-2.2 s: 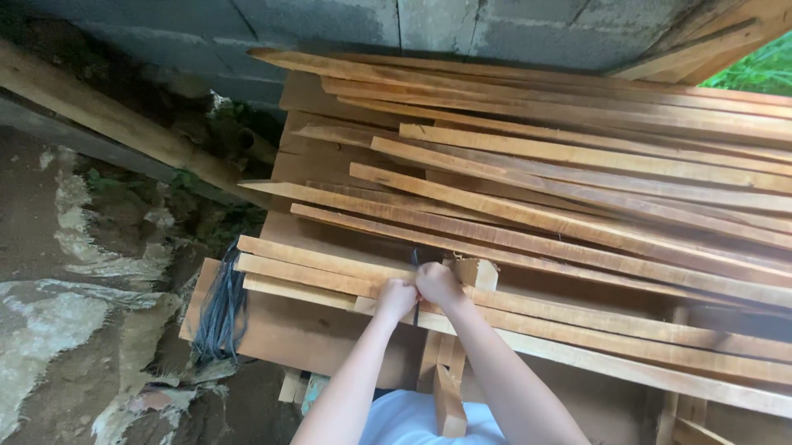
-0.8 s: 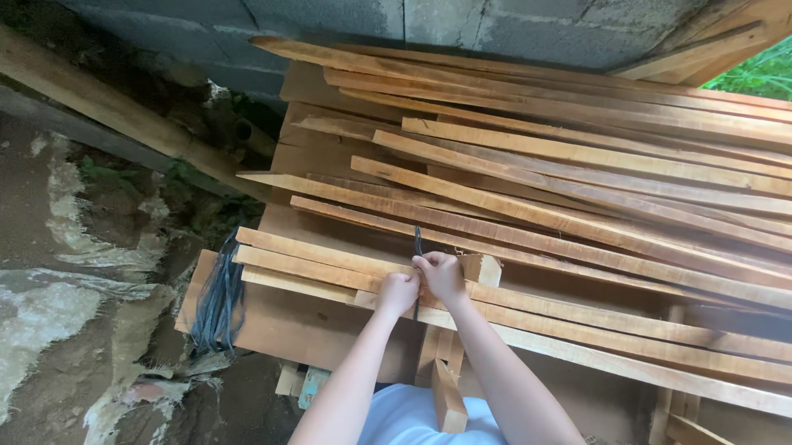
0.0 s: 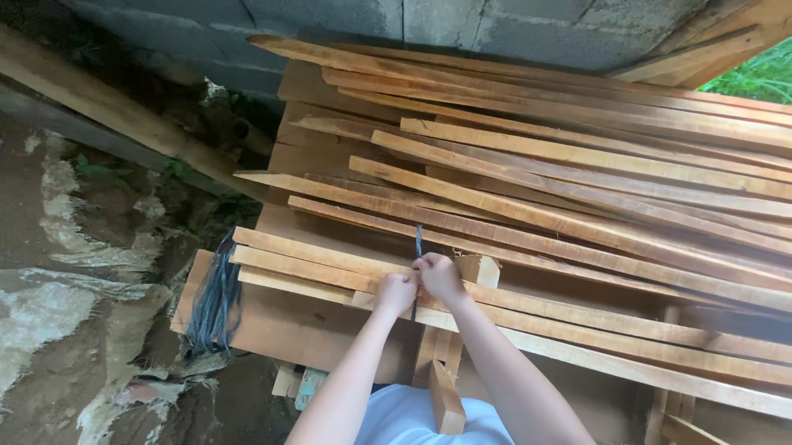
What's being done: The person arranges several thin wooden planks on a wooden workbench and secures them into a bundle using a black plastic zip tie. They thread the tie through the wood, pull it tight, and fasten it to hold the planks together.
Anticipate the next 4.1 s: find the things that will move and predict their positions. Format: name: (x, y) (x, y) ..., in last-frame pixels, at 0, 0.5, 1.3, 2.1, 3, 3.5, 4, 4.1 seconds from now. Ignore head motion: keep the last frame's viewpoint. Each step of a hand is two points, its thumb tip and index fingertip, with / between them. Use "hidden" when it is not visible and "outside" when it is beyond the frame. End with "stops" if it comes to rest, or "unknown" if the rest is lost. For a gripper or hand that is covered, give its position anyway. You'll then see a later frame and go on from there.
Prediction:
black plastic tie: (417, 284) (417, 284) (418, 283) (419, 270) (422, 261) stops
left hand: (414, 281)/(419, 290) (416, 278)/(419, 294) (419, 281)/(420, 300) (417, 213)/(411, 226) (406, 267)/(410, 266) (414, 264)/(417, 264) stops
right hand: (417, 264)/(415, 266) (421, 255)/(424, 261) (414, 255)/(414, 254) (414, 260)/(412, 262) (420, 256)/(423, 253) (425, 263)/(417, 261) (423, 272)/(421, 268) (424, 271)/(422, 266)

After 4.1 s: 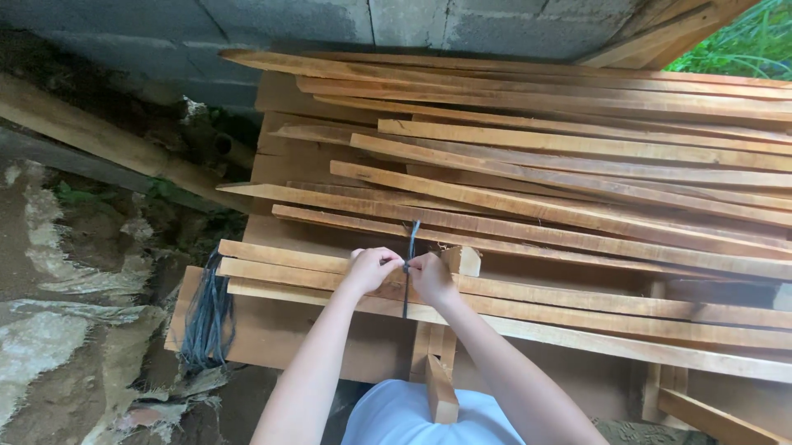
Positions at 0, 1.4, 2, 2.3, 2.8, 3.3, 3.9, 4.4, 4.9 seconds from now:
bundle of thin wooden planks: (549, 314) (549, 314) (549, 314) (549, 314) (549, 314) (545, 306) (543, 312) (525, 300) (525, 297)
left hand: (398, 265)/(400, 265) (398, 249)/(396, 251) (407, 244)/(401, 241) (399, 246)/(391, 242) (399, 263)/(401, 261) (402, 328)/(395, 283) (403, 330)/(395, 290) (253, 331)/(255, 326) (228, 329)/(224, 327)
right hand: (408, 272)/(406, 267) (413, 285)/(411, 283) (401, 273)/(408, 260) (401, 235)/(400, 244) (407, 225)/(399, 239) (408, 328)/(411, 281) (405, 326)/(408, 281) (333, 305)/(354, 279) (198, 311)/(217, 303)

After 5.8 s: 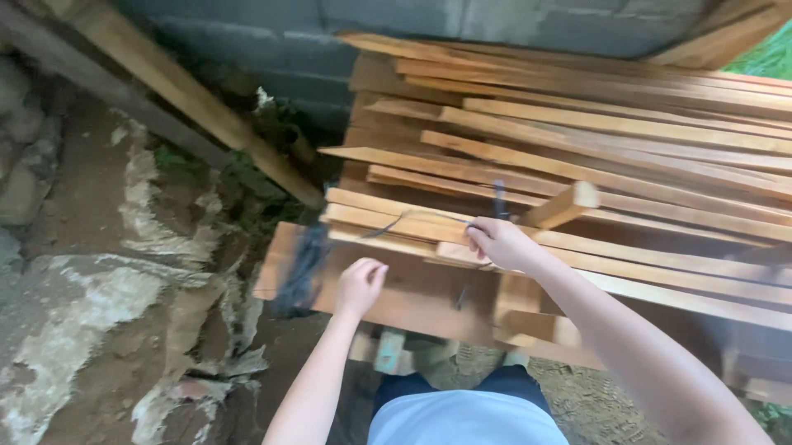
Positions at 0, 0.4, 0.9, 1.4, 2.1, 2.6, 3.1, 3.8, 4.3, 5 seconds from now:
bundle of thin wooden planks: (606, 268) (606, 268) (618, 265) (619, 268) (621, 271) (629, 269) stops
black plastic tie: (452, 222) (606, 254) (698, 232) (683, 238) (689, 242) (692, 248) (705, 274) (666, 330) (613, 337) (633, 338)
left hand: (384, 268)/(384, 270) (595, 266)/(587, 257) (650, 287)/(644, 227) (635, 292)/(651, 238) (640, 295)/(660, 244) (672, 292)/(663, 244) (709, 298)/(699, 304) (702, 365)/(689, 370) (713, 279)/(708, 275) (686, 260)/(666, 269)
right hand: (473, 233)/(472, 245) (636, 251)/(624, 255) (720, 264)/(709, 266) (697, 258)/(696, 247) (702, 261)/(700, 248) (702, 261)/(698, 254) (717, 290)/(697, 281) (653, 322)/(639, 327) (634, 313)/(629, 314) (629, 322)/(628, 317)

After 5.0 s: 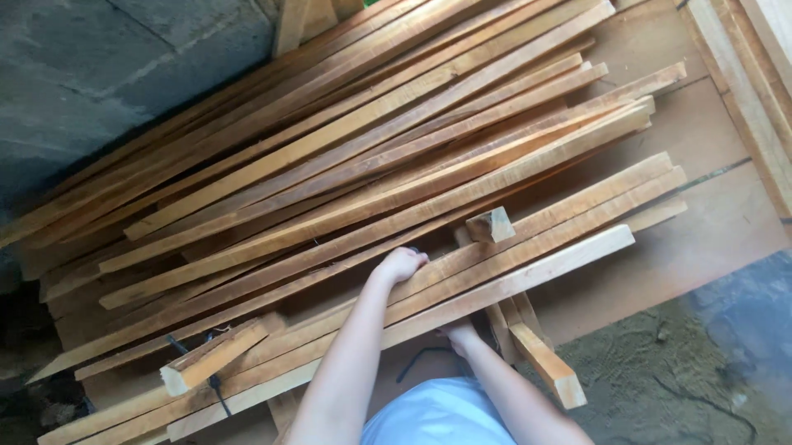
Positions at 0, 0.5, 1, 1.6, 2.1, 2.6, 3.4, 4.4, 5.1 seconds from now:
bundle of thin wooden planks: (390, 311) (377, 320) (374, 315) (370, 315) stops
black plastic tie: (433, 349) (412, 284) (432, 301) (416, 246) (440, 299) (406, 272) (421, 263) (433, 262) (446, 262)
left hand: (430, 257)/(425, 268) (419, 274)/(423, 266) (424, 274)/(426, 264) (412, 258)/(420, 264) (421, 255)/(433, 265) (389, 243)/(404, 247) (396, 248)/(405, 242) (423, 260)/(423, 256) (423, 257)/(427, 256)
right hand: (443, 315)/(448, 301) (447, 318)/(449, 331) (446, 291)/(451, 330) (439, 300)/(443, 337) (427, 281)/(426, 285) (429, 305)/(414, 298) (425, 264)/(419, 268) (436, 270)/(435, 263) (446, 268)/(437, 284)

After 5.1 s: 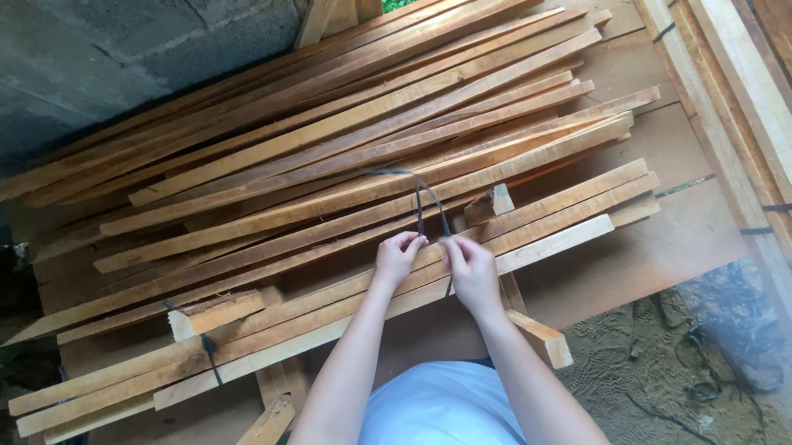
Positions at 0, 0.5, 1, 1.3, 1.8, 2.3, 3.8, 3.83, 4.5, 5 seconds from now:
black plastic tie: (445, 241) (429, 244) (418, 236) (416, 233) (419, 236) (425, 240) stops
left hand: (423, 240)/(426, 239) (424, 246)/(429, 245) (420, 233)/(422, 233) (419, 235)/(417, 234) (397, 218)/(398, 223) (422, 240)/(422, 235) (419, 234)/(418, 238) (419, 234)/(418, 238) (420, 232)/(418, 235) (415, 224)/(418, 232)
right hand: (447, 241)/(439, 255) (410, 211)/(406, 211) (421, 244)/(420, 236) (423, 241)/(418, 237) (424, 233)/(417, 239) (426, 228)/(423, 234) (423, 253)/(419, 246) (423, 253)/(419, 246) (421, 254)/(417, 246) (422, 242)/(415, 239)

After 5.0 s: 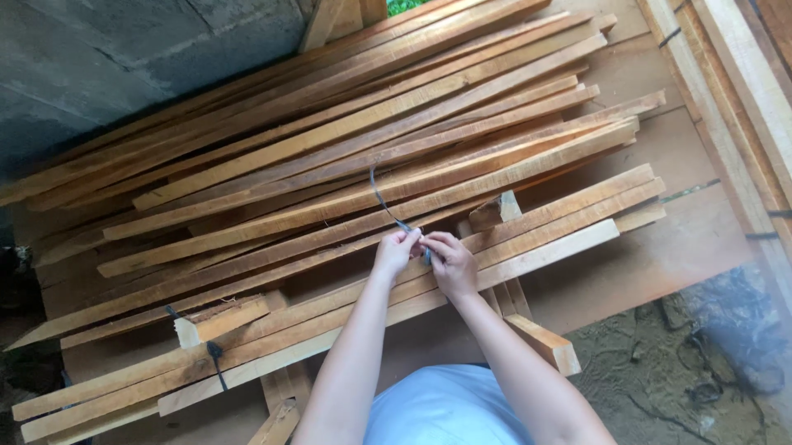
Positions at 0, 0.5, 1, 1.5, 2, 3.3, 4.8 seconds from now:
left hand: (419, 233)/(422, 241) (419, 234)/(423, 245) (415, 231)/(419, 239) (428, 256)/(424, 254) (422, 248)/(423, 248) (412, 220)/(416, 232) (422, 237)/(430, 245)
right hand: (426, 252)/(420, 249) (425, 263)/(422, 259) (428, 264)/(435, 253) (431, 260)/(430, 255) (428, 255)/(422, 248) (436, 272)/(437, 279) (433, 243)/(427, 254)

